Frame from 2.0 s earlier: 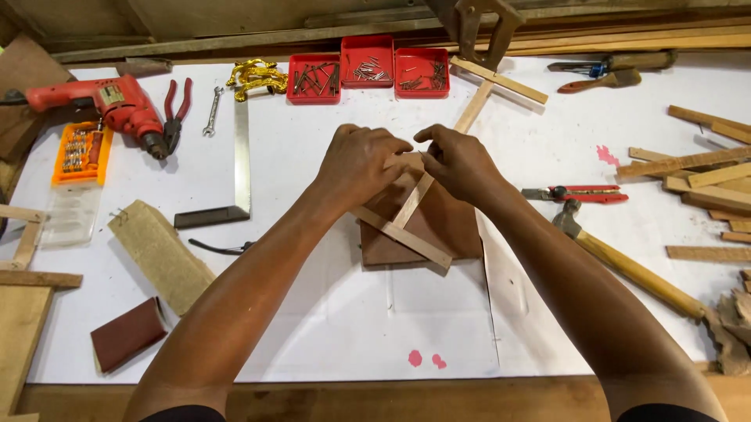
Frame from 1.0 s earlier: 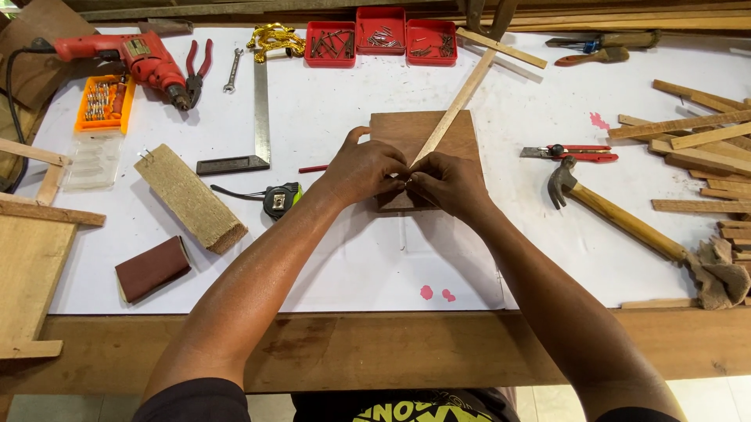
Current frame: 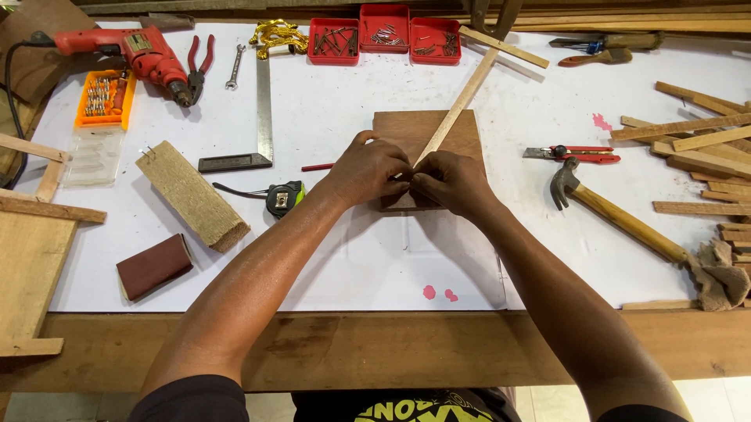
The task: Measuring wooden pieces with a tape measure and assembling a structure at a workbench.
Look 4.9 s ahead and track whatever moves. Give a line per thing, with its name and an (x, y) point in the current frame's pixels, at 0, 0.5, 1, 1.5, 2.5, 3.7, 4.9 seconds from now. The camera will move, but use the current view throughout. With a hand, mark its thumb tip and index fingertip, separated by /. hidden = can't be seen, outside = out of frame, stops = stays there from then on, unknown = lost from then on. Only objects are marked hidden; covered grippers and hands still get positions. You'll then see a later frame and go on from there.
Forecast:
H-shaped wooden frame: (452, 115) (441, 109) stops
left hand: (406, 186)/(406, 179) (419, 191)/(417, 183) (396, 170)/(404, 152) (380, 184)/(382, 169) (389, 178)/(393, 163) (414, 189)/(408, 179) (479, 186)/(482, 159)
right hand: (416, 179)/(419, 176) (439, 170)/(442, 169) (458, 161)/(459, 161) (462, 171)/(466, 173) (436, 173)/(440, 172) (421, 176)/(427, 174) (484, 178)/(491, 163)

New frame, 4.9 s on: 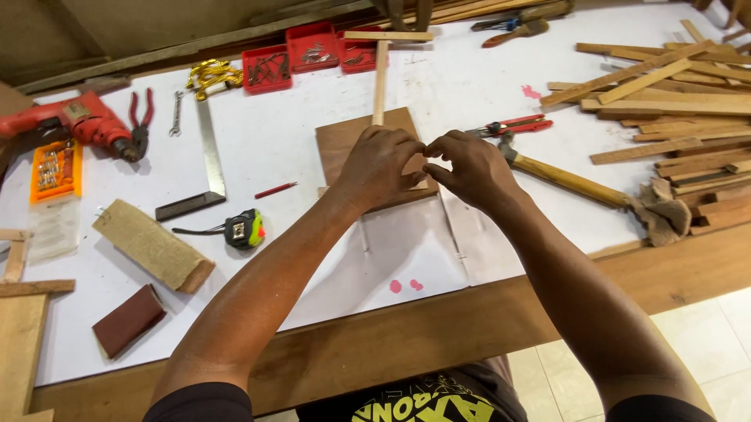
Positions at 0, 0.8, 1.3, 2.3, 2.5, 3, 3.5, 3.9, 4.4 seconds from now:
claw hammer with wooden handle: (559, 177) (563, 189) (511, 158) (429, 178) (427, 177) (428, 177) (427, 175) (433, 174) (436, 177)
left hand: (423, 178)/(421, 152) (518, 166)/(510, 161) (481, 131)/(474, 112) (365, 193)/(364, 186) stops
right hand: (427, 169)/(431, 154) (525, 170)/(528, 163) (478, 146)/(482, 139) (391, 164)/(400, 169) (392, 164)/(399, 169) (391, 165)/(401, 169) (388, 163)/(395, 166) (402, 162)/(402, 162) (398, 168)/(402, 167)

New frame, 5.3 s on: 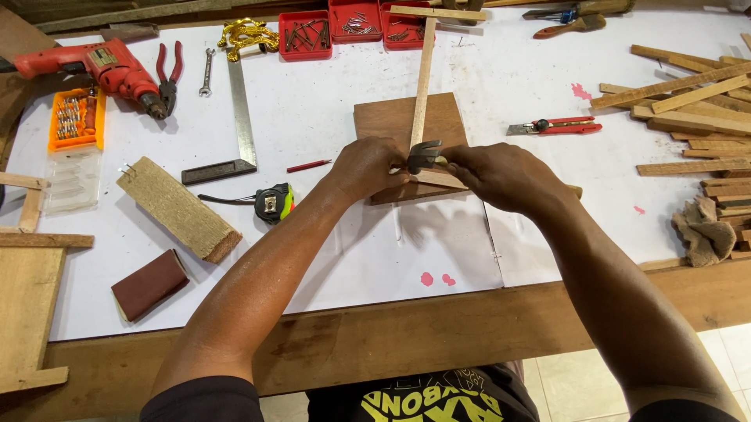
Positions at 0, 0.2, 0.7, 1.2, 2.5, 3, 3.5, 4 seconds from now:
H-shaped wooden frame: (422, 93) (422, 93) (422, 95) (422, 95) hidden hidden (450, 93) (442, 94)
claw hammer with wooden handle: (490, 173) (491, 174) (489, 177) (490, 178) (610, 173) (636, 183) (619, 191) (619, 191)
left hand: (408, 181)/(405, 173) (407, 179)/(407, 174) (408, 178)/(407, 173) (406, 177)/(405, 175) (527, 188)/(535, 146) (527, 168)/(531, 141) (425, 184)/(416, 168) (422, 178)/(409, 167)
right hand: (447, 168)/(446, 158) (450, 167)/(448, 156) (446, 172)/(445, 162) (448, 172)/(446, 163) (554, 171)/(555, 156) (554, 161)/(553, 149) (439, 181)/(450, 178) (435, 178)/(441, 170)

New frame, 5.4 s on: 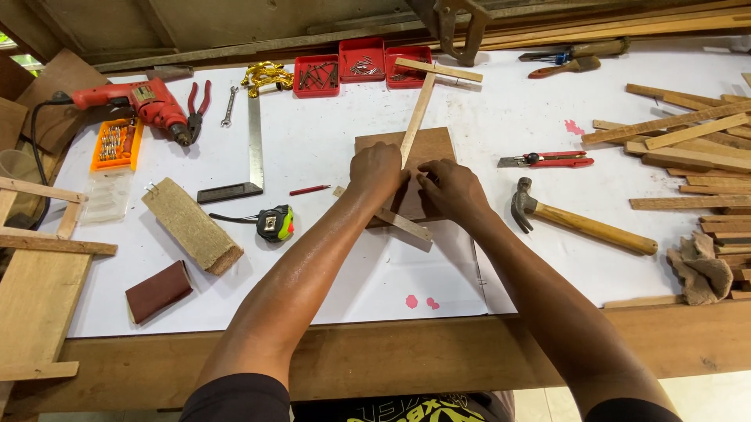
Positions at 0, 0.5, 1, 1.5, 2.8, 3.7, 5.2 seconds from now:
H-shaped wooden frame: (408, 141) (399, 139) (378, 159) (368, 158) (373, 169) (381, 168) (366, 135)
left hand: (409, 176)/(393, 164) (369, 163)/(366, 152) (342, 172)/(342, 160) (388, 166)/(389, 155) (290, 163)/(281, 152) (310, 154)/(297, 135) (669, 174)/(680, 147)
right hand: (419, 177)/(422, 169) (422, 175)/(425, 164) (415, 194)/(416, 181) (461, 176)/(470, 160) (464, 170)/(474, 153) (470, 176)/(484, 153) (690, 170)/(710, 147)

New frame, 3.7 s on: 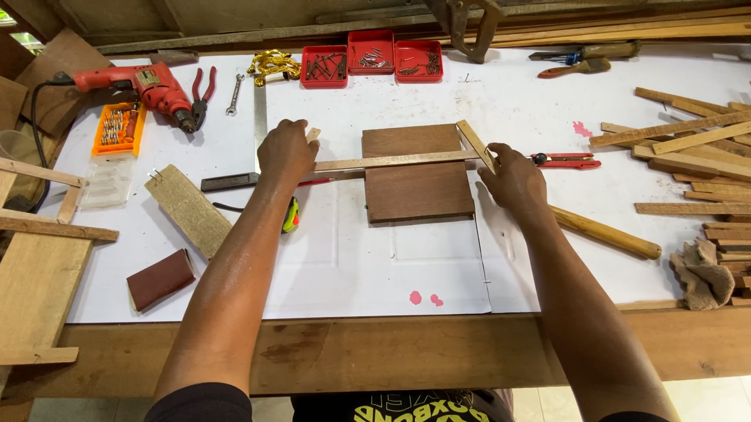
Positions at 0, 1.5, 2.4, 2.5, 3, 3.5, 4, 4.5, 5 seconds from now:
H-shaped wooden frame: (387, 162) (385, 133) stops
light brown wooden strip: hidden outside (729, 121) (725, 124) (709, 127) (709, 127) (709, 128) (684, 134) (707, 108)
left hand: (316, 145)/(302, 126) (681, 173)/(692, 146) (677, 123)/(672, 121) (669, 125)/(669, 128) (681, 132)/(674, 134) (685, 128)/(687, 129) (702, 130)/(693, 130) (673, 135)/(670, 131) (698, 104)/(700, 103)
right hand: (479, 171)/(494, 148) (702, 170)/(724, 147) (722, 151)/(729, 134) (722, 153)/(730, 135) (746, 130)/(745, 128) (748, 129)/(750, 119) (741, 134)/(746, 127) (736, 159)/(732, 139) (732, 122)/(746, 112)

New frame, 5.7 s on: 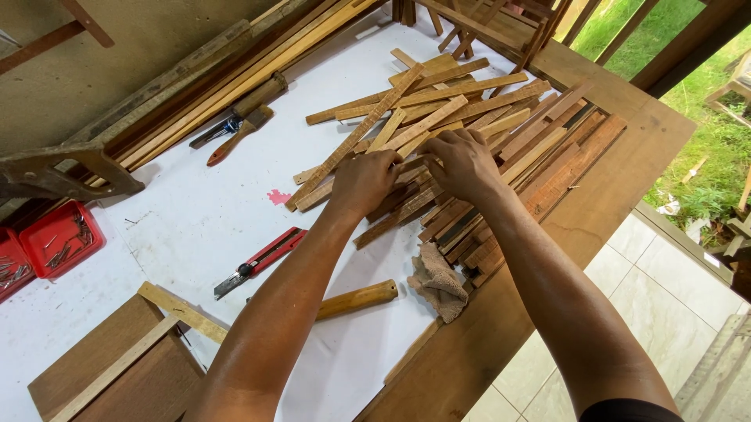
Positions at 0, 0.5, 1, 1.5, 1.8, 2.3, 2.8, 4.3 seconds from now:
H-shaped wooden frame: (82, 401) (82, 401) (82, 401) (82, 401) (82, 401) (82, 401) outside outside
long pale wooden strip: (448, 149) (450, 168) (334, 317) outside outside outside outside outside
left hand: (405, 171)/(399, 169) (383, 198)/(377, 179) (278, 317)/(273, 298) outside/(81, 417) outside/(46, 421) (80, 417)/(55, 403) outside outside/(74, 401)
right hand: (424, 161)/(424, 152) (427, 175)/(424, 159) (351, 273)/(338, 261) (163, 373)/(160, 358) (137, 376)/(121, 363) (129, 366)/(131, 351) (199, 332)/(190, 298) (206, 360)/(185, 318)

